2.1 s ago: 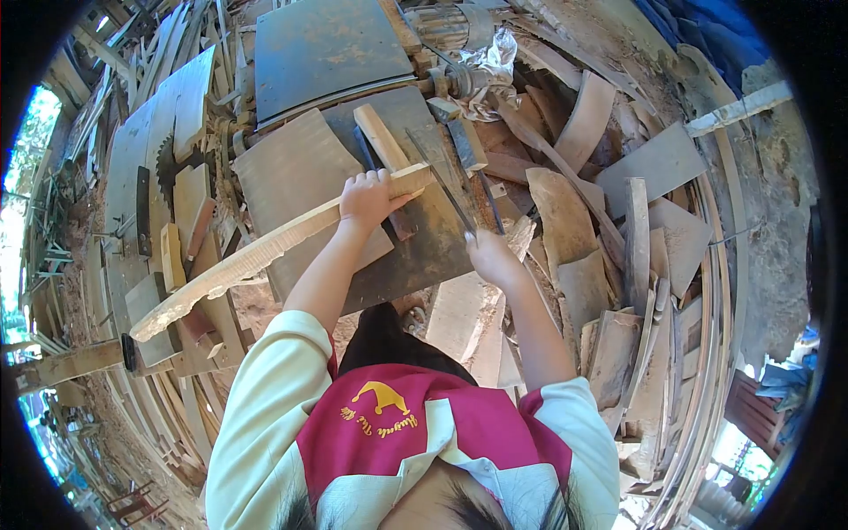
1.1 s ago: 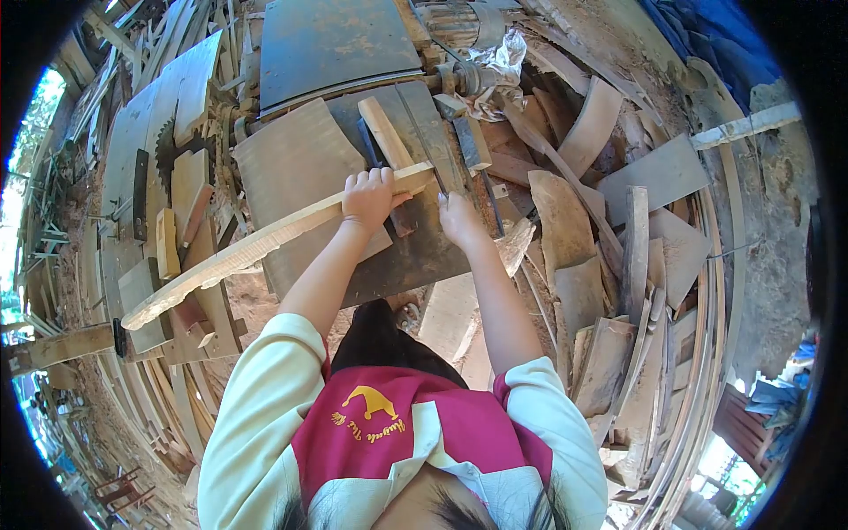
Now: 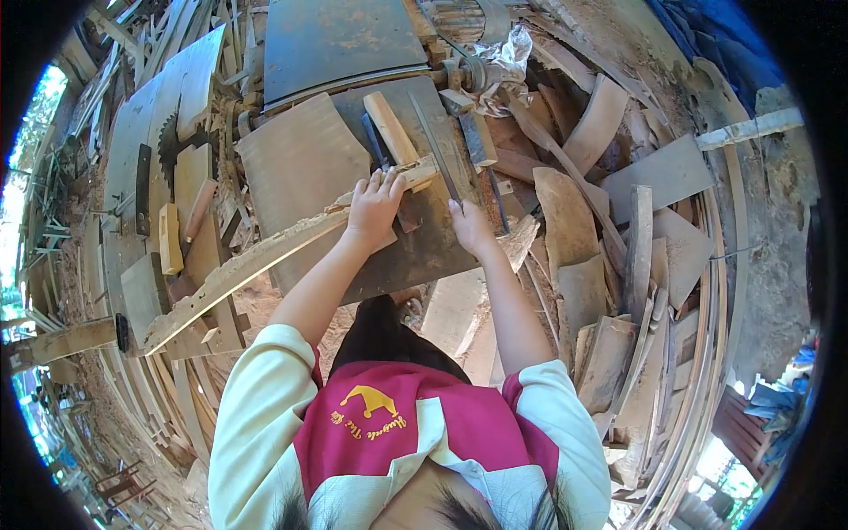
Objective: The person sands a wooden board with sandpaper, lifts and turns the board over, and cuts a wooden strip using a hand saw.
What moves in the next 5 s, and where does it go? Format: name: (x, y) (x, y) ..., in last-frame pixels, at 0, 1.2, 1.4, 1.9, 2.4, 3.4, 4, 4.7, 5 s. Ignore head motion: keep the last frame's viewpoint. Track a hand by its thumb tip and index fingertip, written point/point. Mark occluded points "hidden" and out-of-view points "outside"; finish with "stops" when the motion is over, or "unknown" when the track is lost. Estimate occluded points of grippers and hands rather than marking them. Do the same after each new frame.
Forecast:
long rough-edged wooden strip: (285, 242) (298, 265) (298, 246) (283, 227) (290, 238) stops
thin metal hand saw blade: (436, 152) (471, 136) (493, 138) (498, 149) (465, 159) (429, 142) (431, 157) (430, 148) (435, 168)
left hand: (396, 196)/(397, 180) (418, 241)/(418, 215) (408, 221)/(413, 201) (398, 180)/(396, 165) (399, 189)/(401, 173) (411, 183)/(398, 158) (411, 184)/(399, 158) (414, 182)/(423, 152) (424, 180)/(438, 155)
right hand: (450, 201)/(452, 212) (474, 197)/(466, 211) (487, 198)/(478, 211) (493, 206)/(482, 218) (469, 204)/(466, 217) (441, 186)/(443, 196) (446, 201)/(447, 214) (432, 196)/(453, 189) (445, 225)/(453, 223)

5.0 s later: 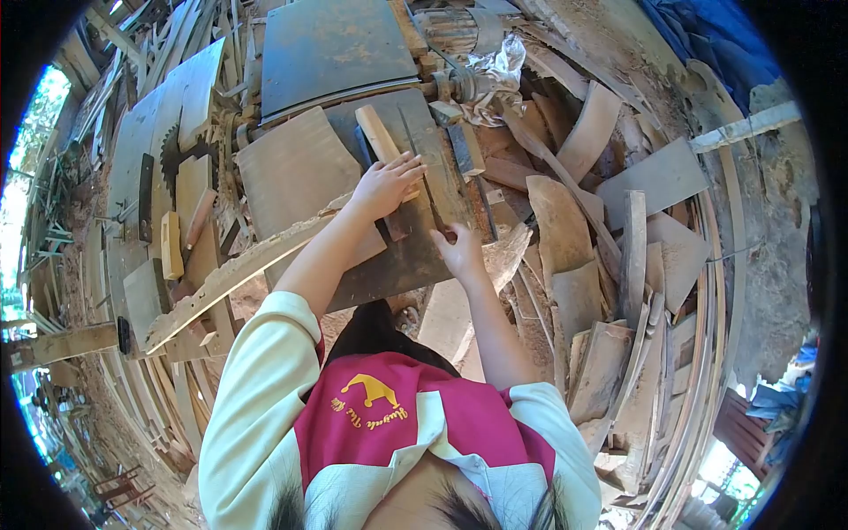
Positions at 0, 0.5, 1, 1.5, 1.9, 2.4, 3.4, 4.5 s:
thin metal hand saw blade: (423, 178) (421, 171) (419, 165) (416, 155) (421, 173) (418, 165) (413, 148) (433, 202)
left hand: (411, 190)/(424, 165) (413, 189)/(423, 167) (413, 189)/(424, 166) (414, 183)/(400, 158) stops
right hand: (432, 233)/(441, 231) (439, 226)/(445, 229) (436, 218)/(443, 218) (432, 209)/(438, 212) (439, 226)/(444, 227) (437, 215)/(442, 221) (428, 193)/(432, 197) (450, 262)/(457, 266)

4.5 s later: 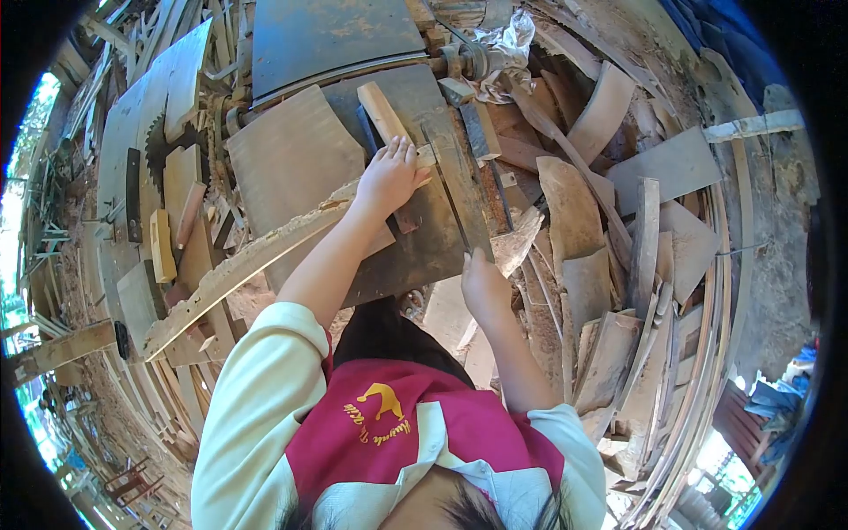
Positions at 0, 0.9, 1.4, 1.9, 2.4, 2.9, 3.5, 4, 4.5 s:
thin metal hand saw blade: (447, 192) (436, 166) (449, 200) (425, 136) (451, 199) (437, 170) (425, 135) (421, 126) (441, 173)
right hand: (466, 258)/(473, 262) (456, 228)/(462, 234) (467, 265)/(473, 270) (443, 192)/(450, 196) (473, 266)/(480, 270) (456, 232)/(463, 237) (441, 193)/(448, 197) (442, 184)/(445, 186) (460, 235)/(468, 241)

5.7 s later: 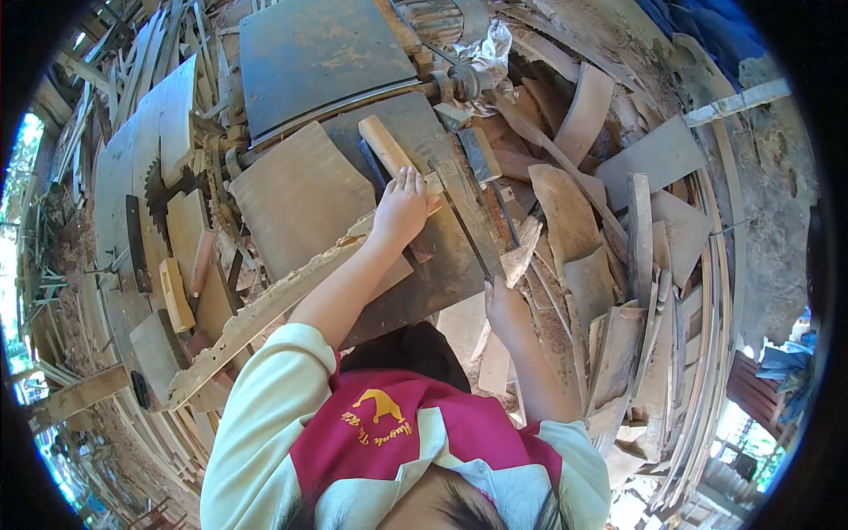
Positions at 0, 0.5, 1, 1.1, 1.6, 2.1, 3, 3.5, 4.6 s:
long rough-edged wooden strip: (299, 282) (298, 282) (301, 279) (302, 279) (303, 276) (306, 278) (302, 278) (312, 266) (312, 266)
thin metal hand saw blade: (460, 220) (437, 180) (420, 149) (430, 164) (421, 152) (443, 184) (429, 157) stops
right hand: (487, 286)/(493, 286) (463, 236)/(467, 237) (443, 199)/(449, 200) (453, 218)/(459, 217) (450, 206)/(455, 208) (469, 239)/(475, 238) (455, 212)/(457, 214) stops

